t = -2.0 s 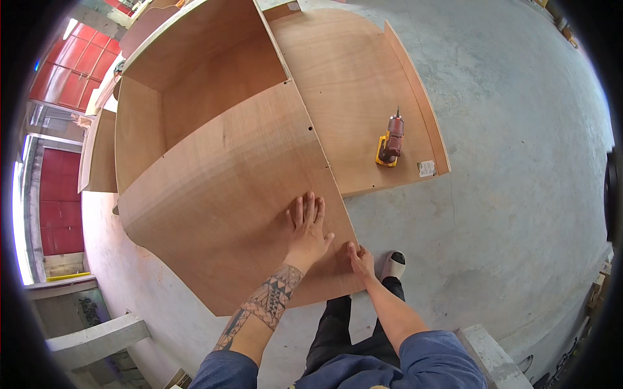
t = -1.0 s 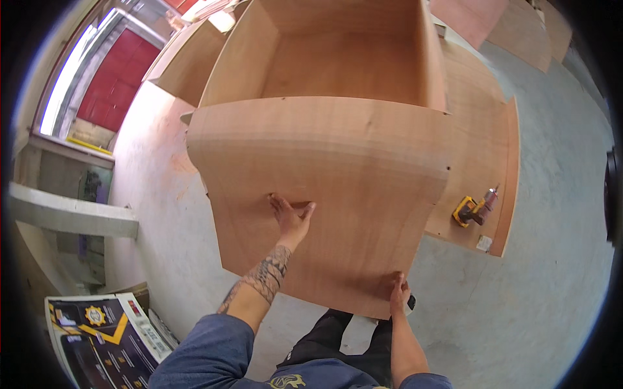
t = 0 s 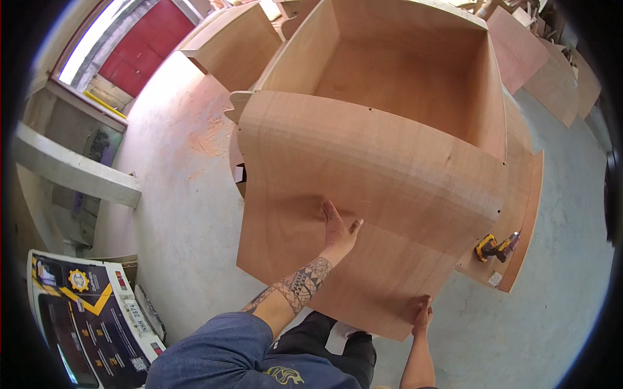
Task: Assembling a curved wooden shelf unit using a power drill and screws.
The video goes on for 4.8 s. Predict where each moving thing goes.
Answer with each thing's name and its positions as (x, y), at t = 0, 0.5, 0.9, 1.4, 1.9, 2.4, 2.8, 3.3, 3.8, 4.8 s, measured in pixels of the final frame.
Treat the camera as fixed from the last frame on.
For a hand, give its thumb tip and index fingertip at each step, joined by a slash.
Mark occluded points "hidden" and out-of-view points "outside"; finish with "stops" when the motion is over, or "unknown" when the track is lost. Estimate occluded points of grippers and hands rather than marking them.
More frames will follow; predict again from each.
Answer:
curved plywood panel: (358, 209) (363, 209) (363, 205) (374, 201) (381, 201) (375, 198) (376, 202) (375, 195) (387, 201) (352, 201)
left hand: (365, 223)/(328, 201) (367, 218)/(327, 196) (376, 221)/(336, 197) (406, 225)/(355, 203) (404, 227)/(357, 205) (413, 229)/(365, 208) (414, 231)/(366, 209) (413, 230)/(366, 208) (411, 231)/(370, 212) (323, 199)/(282, 177)
right hand: (430, 297)/(420, 301) (426, 298)/(418, 305) (422, 294)/(412, 304) (420, 293)/(410, 303) (420, 293)/(409, 303) (420, 292)/(409, 302) (418, 292)/(408, 299) (417, 290)/(409, 294) (420, 256)/(440, 252) (432, 244)/(455, 244)

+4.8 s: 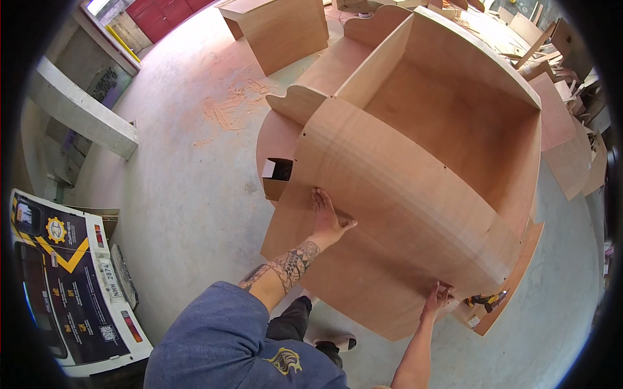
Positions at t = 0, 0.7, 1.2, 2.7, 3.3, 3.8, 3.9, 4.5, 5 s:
yellow and black cordless drill: (487, 301) (487, 301) (487, 301) (480, 304) (473, 277) (356, 95) (351, 96) (355, 107) (355, 107)
curved plywood panel: (380, 229) (380, 224) (387, 227) (394, 233) (379, 220) (372, 219) (369, 220) (377, 218) (363, 213)
left hand: (355, 222)/(321, 189) (356, 218)/(320, 187) (354, 218)/(319, 187) (355, 224)/(317, 192) (374, 233)/(335, 201) (381, 235)/(343, 206) (381, 235)/(344, 207) (384, 236)/(350, 210) (344, 226)/(324, 210)
right hand: (435, 282)/(452, 285) (424, 269)/(451, 287) (399, 254)/(435, 278) (484, 305)/(493, 305) (508, 296)/(517, 270) (356, 70)/(381, 75) (352, 69)/(379, 75) (389, 173)/(388, 172) (315, 183)/(343, 201)

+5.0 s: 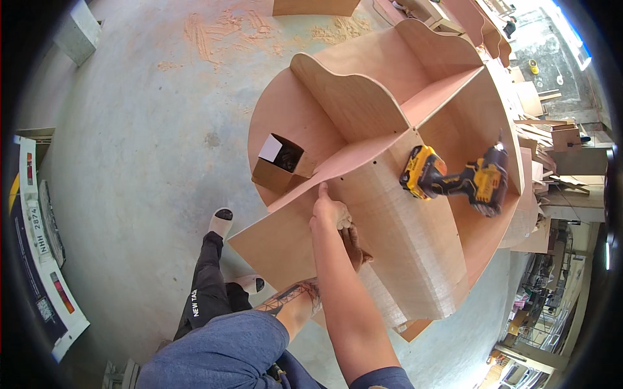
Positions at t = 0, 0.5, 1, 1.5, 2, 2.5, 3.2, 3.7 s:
curved plywood panel: (365, 238) (352, 243) (346, 232) (341, 221) (340, 221) (349, 215) (373, 225) (368, 228)
left hand: (343, 246)/(325, 223) (322, 261)/(324, 252) (314, 202)/(314, 186) (316, 205)/(314, 189) (314, 206)/(313, 190) (318, 203)/(323, 183) (326, 196)/(331, 177) (284, 164)/(283, 162)
right hand: (320, 186)/(339, 212) (322, 201)/(349, 234) (326, 213)/(338, 228) (331, 228)/(338, 234) (332, 227)/(389, 234) (329, 205)/(388, 195) (331, 203)/(376, 188) (327, 201)/(370, 179)

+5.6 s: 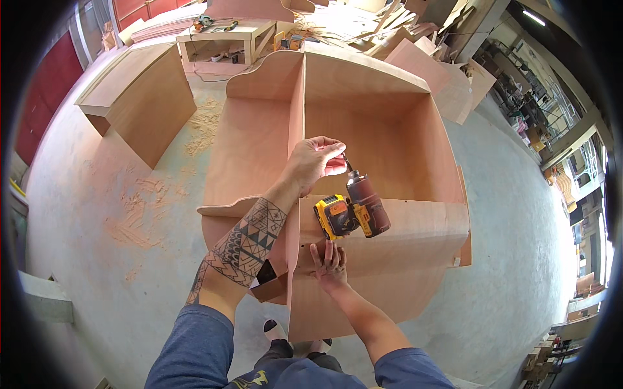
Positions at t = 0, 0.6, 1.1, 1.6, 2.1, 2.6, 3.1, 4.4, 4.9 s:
yellow and black cordless drill: (352, 211) (352, 211) (354, 209) (296, 283) (296, 327) (307, 323) stops
curved plywood panel: (375, 261) (375, 258) (380, 261) (377, 250) (351, 265) (351, 262) stops
black screw: (345, 157) (344, 156) (341, 146) (312, 210) (304, 285) (312, 281) (314, 280) (310, 280) (308, 281)
left hand: (343, 144)/(343, 147) (341, 147)/(344, 154) (365, 227)/(346, 186) (310, 290)/(290, 260) (312, 331)/(298, 314) (325, 330)/(309, 310) (327, 329)/(311, 310) (332, 324)/(313, 309) (330, 323)/(312, 309)
right hand: (316, 266)/(312, 246) (315, 264)/(312, 245) (314, 266)/(312, 247) (322, 258)/(330, 238) (325, 271)/(333, 240) (327, 271)/(339, 242) (326, 272)/(340, 241) (319, 274)/(331, 242) (317, 276)/(329, 246)

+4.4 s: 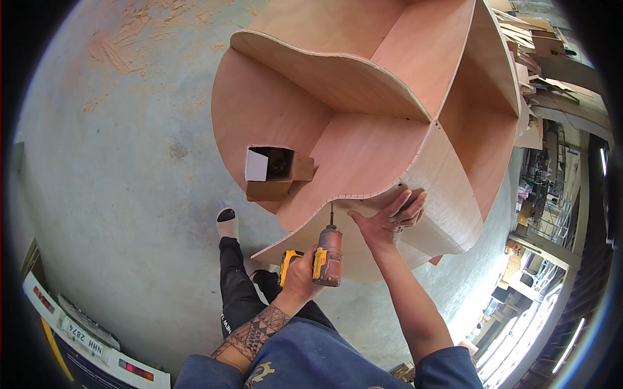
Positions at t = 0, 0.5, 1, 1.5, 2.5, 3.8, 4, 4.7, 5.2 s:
yellow and black cordless drill: (315, 261) (316, 261) (317, 262) (318, 263) (320, 261) (321, 255) (321, 254) (319, 251) (321, 248)
left hand: (332, 274)/(320, 246) (332, 273)/(321, 247) (331, 275)/(319, 249) (333, 276)/(320, 250) (333, 271)/(320, 251) (334, 263)/(327, 247) (333, 261)/(327, 247) (330, 258)/(324, 246) (334, 255)/(328, 246)

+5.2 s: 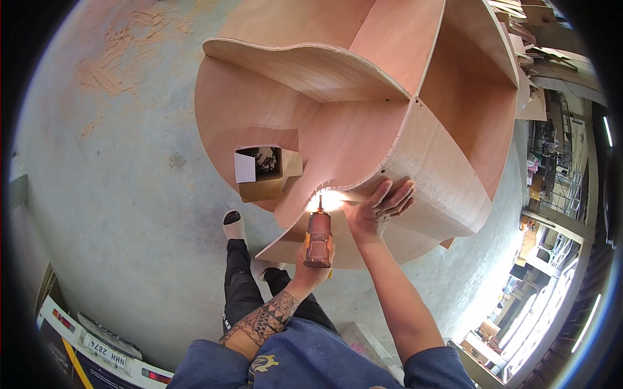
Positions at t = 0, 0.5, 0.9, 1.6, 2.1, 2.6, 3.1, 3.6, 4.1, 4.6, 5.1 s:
yellow and black cordless drill: (317, 242) (309, 233) (222, 249) (189, 316) (189, 306) (187, 295) (241, 325) (349, 310) (363, 330) (416, 317) (428, 302)
curved plywood panel: (402, 204) (398, 200) (385, 199) (397, 207) stops
handful of black screws: hidden hidden hidden hidden hidden hidden (328, 278) (400, 305) (397, 331) (427, 308) (444, 281)
left hand: (333, 248)/(325, 239) (327, 243)/(318, 233) (238, 253)/(225, 242) (192, 312)/(193, 316) (194, 302)/(189, 298) (196, 298)/(193, 297) (268, 297)/(264, 294) (349, 318)/(349, 308) (367, 334)/(365, 327) (416, 322)/(415, 316) (431, 302)/(430, 297)
right hand: (341, 195)/(390, 180) (338, 193)/(388, 174) (335, 193)/(388, 171) (260, 157)/(259, 157) (264, 153)/(262, 157) (277, 155)/(275, 152) (330, 277)/(321, 272) (403, 298)/(401, 300) (399, 328)/(398, 327) (430, 303)/(430, 301) (448, 278)/(446, 278)

